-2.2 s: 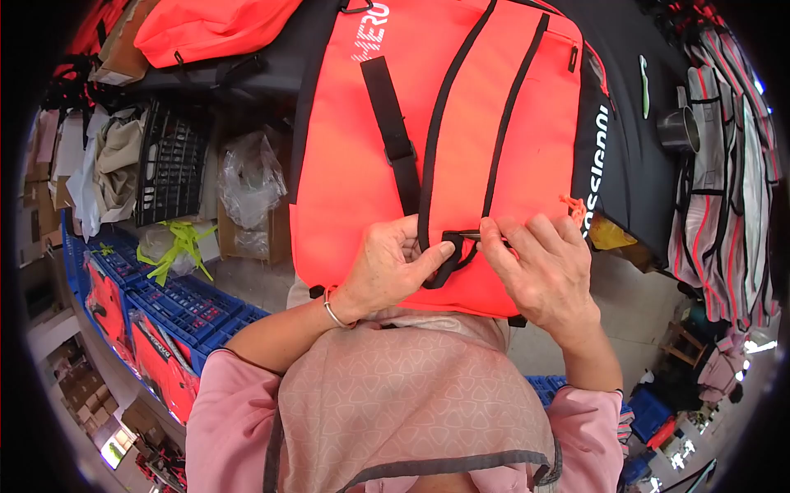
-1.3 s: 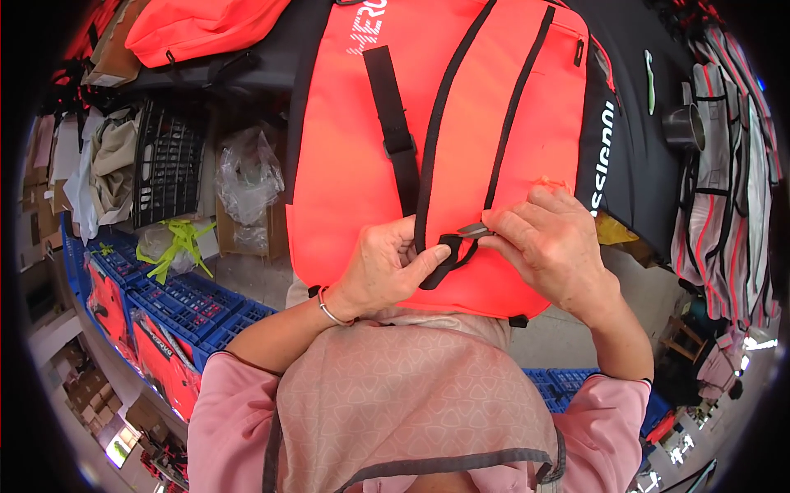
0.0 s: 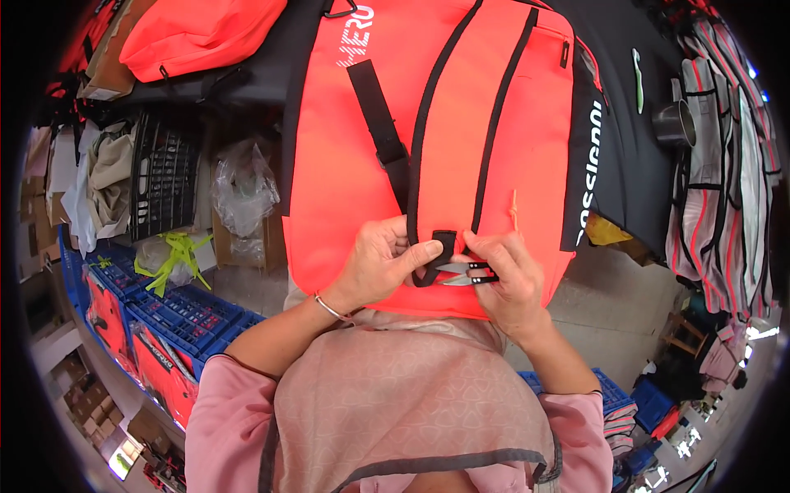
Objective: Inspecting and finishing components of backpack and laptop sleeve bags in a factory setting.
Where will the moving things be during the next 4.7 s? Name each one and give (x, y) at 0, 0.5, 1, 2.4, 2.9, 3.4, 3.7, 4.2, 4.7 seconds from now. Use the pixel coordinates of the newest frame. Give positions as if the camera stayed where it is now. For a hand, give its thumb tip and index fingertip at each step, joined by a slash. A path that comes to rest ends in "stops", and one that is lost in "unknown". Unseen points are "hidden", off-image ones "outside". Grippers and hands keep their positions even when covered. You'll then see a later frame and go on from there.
black thread snips with orange cord: (472, 274) (489, 233) (470, 256) (482, 245) (511, 235) (473, 272) (469, 269) (496, 230) (513, 254)
left hand: (438, 247)/(442, 244) (441, 246)/(446, 239) (435, 246)/(436, 250) (442, 264)/(446, 255) (438, 266)/(443, 261) (440, 260)/(443, 256) (437, 264)/(441, 262) (447, 262)/(447, 256) (451, 267)/(449, 250)
right hand: (465, 266)/(474, 244) (488, 240)/(484, 225) (474, 256)/(465, 240) (485, 262)/(496, 240) (497, 252)/(507, 232) (478, 268)/(468, 254) (474, 267)/(465, 257) (480, 235)/(480, 232) (490, 258)/(492, 254)

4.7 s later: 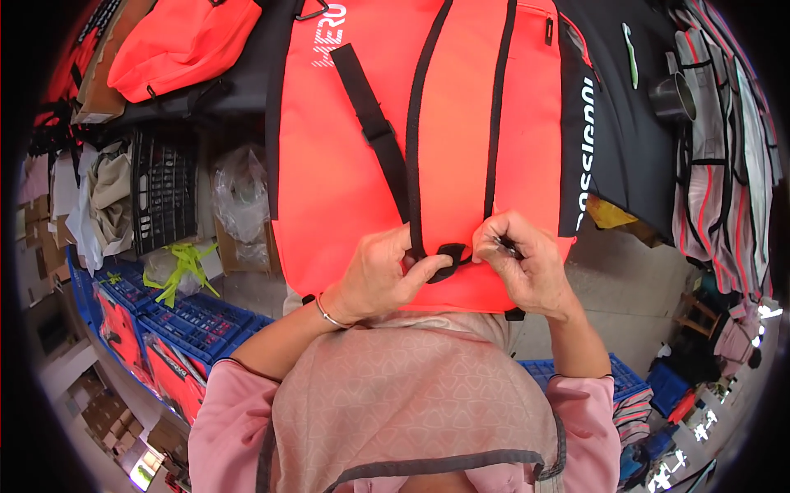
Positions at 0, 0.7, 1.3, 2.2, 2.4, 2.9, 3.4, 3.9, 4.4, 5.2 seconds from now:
black thread snips with orange cord: (507, 245) (552, 241) (482, 264) (492, 248) (517, 237) (486, 242) (504, 246) (493, 237) (508, 235) (523, 233)
left hand: (444, 261)/(442, 243) (424, 241)/(426, 236) (434, 244)/(434, 240) (439, 246)/(439, 241) (444, 249)/(445, 242) (438, 251)/(439, 249) (438, 252)/(435, 256) (440, 250)/(443, 244) (439, 252)/(440, 251) (455, 254)/(442, 241)
right hand: (483, 250)/(484, 246) (520, 240)/(533, 236) (481, 258)/(470, 244) (484, 271)/(476, 234) (503, 250)/(524, 208) (485, 254)/(495, 231) (491, 258)/(497, 241) (489, 251)/(502, 231) (497, 243)/(499, 237) (508, 239)/(526, 219)

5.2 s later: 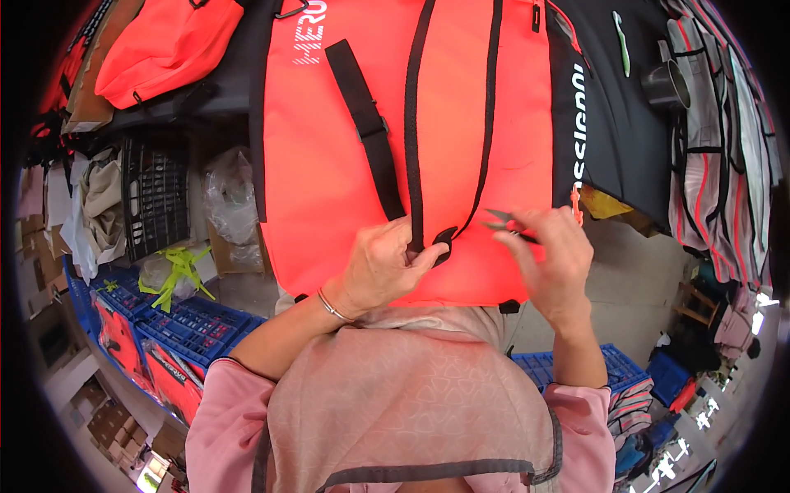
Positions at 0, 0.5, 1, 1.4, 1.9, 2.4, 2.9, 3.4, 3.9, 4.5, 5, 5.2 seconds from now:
neon red and black HERO backpack: (410, 128) (411, 128) (419, 116) (423, 109) (426, 97) (423, 108) (425, 91) (424, 96) (417, 92) (416, 100) (427, 109) (427, 108)
black thread snips with orange cord: (516, 227) (483, 233) (552, 149) (523, 159) outside outside outside (453, 14) (550, 51) (504, 91) (489, 164) (483, 160)
left hand: (447, 250)/(434, 237) (439, 250)/(435, 234) (493, 280)/(490, 275) (455, 200)/(448, 191) (498, 66)/(495, 21) (371, 45)/(372, 25) (377, 23)/(374, 8) unknown
right hand: (501, 233)/(519, 212) (478, 241)/(494, 232) (516, 148)/(545, 115) (510, 159)/(527, 117) outside outside outside (426, 1)/(431, 2) (509, 44)/(509, 55) (520, 90)/(494, 82) (484, 176)/(496, 164) (478, 169)/(492, 159)

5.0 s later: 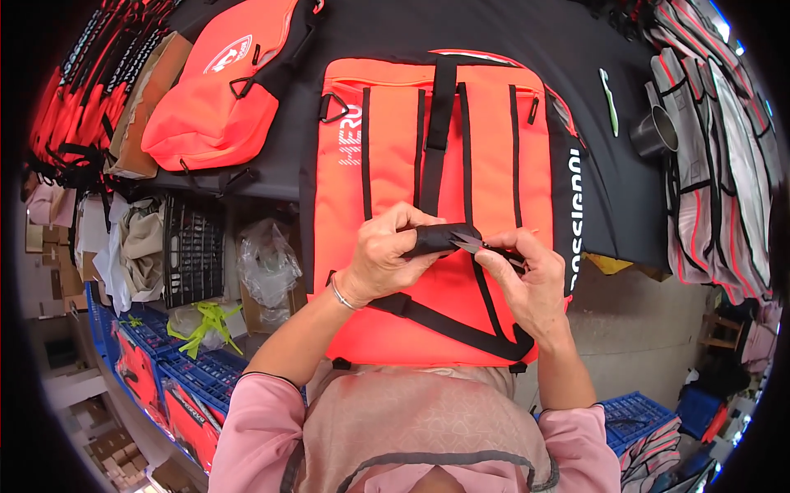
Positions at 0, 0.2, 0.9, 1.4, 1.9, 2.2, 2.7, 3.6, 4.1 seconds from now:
neon red and black HERO backpack: (434, 203) (434, 202) (434, 203) (429, 214) stops
black thread snips with orange cord: (484, 248) (479, 245) (482, 247) (533, 264) (446, 328) (448, 299) (449, 318) (454, 305) (453, 309)
left hand: (443, 249)/(450, 232) (441, 250)/(448, 234) (439, 257)/(444, 239) (329, 287)/(345, 257) (376, 287)/(382, 309) (377, 299)/(380, 318) (407, 324)/(403, 312) (412, 320)/(414, 307) (415, 320)/(411, 310)
right hand: (480, 259)/(490, 247) (475, 253)/(487, 243) (477, 252)/(487, 246) (509, 259)/(528, 228) (430, 338)/(431, 322) (422, 304)/(428, 295) (435, 326)/(454, 309) (437, 315)/(450, 301) (439, 318)/(458, 305)

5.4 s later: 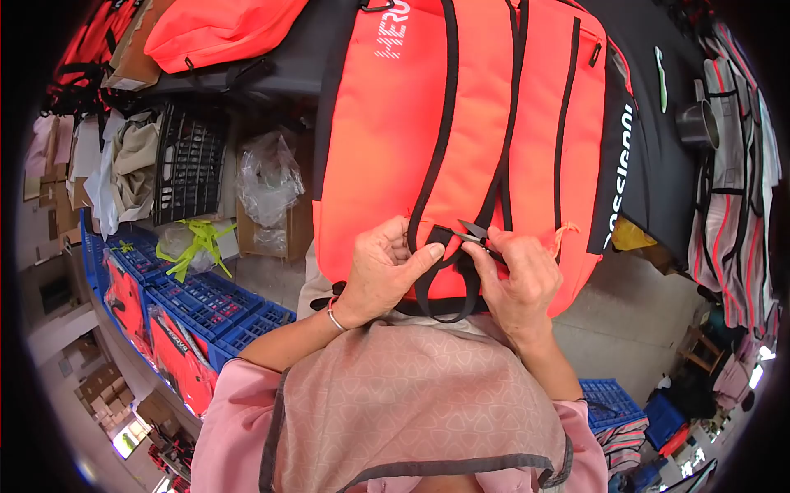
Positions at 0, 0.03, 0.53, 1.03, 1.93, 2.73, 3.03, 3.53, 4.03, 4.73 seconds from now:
black thread snips with orange cord: (486, 243) (486, 243) (489, 230) (494, 237) (506, 241) (485, 237) (483, 238) (479, 216) (491, 222) (477, 210)
left hand: (439, 247)/(437, 233) (439, 247)/(437, 233) (441, 243)/(445, 228) (443, 241)/(447, 226) (444, 245)/(450, 226) (443, 236)/(448, 226) (441, 237)/(449, 227) (386, 200)/(418, 223) (405, 212)/(403, 188) (372, 212)/(377, 207)
right hand: (470, 247)/(494, 234) (470, 246)/(494, 234) (470, 233)/(490, 218) (477, 248)/(501, 235) (486, 244)/(499, 238) (471, 244)/(494, 235) (469, 247)/(492, 242) (449, 216)/(487, 167) (460, 220)/(488, 173) (449, 224)/(478, 178)

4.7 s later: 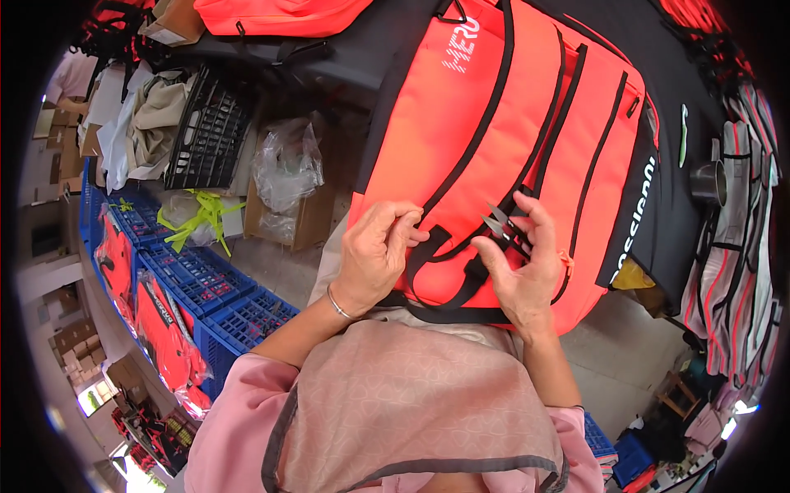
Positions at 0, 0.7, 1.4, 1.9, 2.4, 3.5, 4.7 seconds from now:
neon red and black HERO backpack: (504, 165) (505, 160) (505, 161) (505, 161) (509, 155) (517, 155) (521, 160)
black thread snips with orange cord: (510, 230) (476, 208) (468, 210) (536, 183) (570, 160) (587, 165) (573, 223)
left hand: (411, 216)/(414, 211) (420, 218)/(422, 219) (415, 223)/(418, 223) (341, 198)/(332, 171) (429, 220)/(431, 179) (528, 145)/(503, 178) (431, 102)/(435, 111)
right hand: (482, 240)/(516, 202) (465, 213)/(482, 207) (457, 218)/(475, 208) (511, 177)/(543, 147) (548, 154)/(555, 165) (568, 152)/(598, 136) (546, 211)/(552, 215)

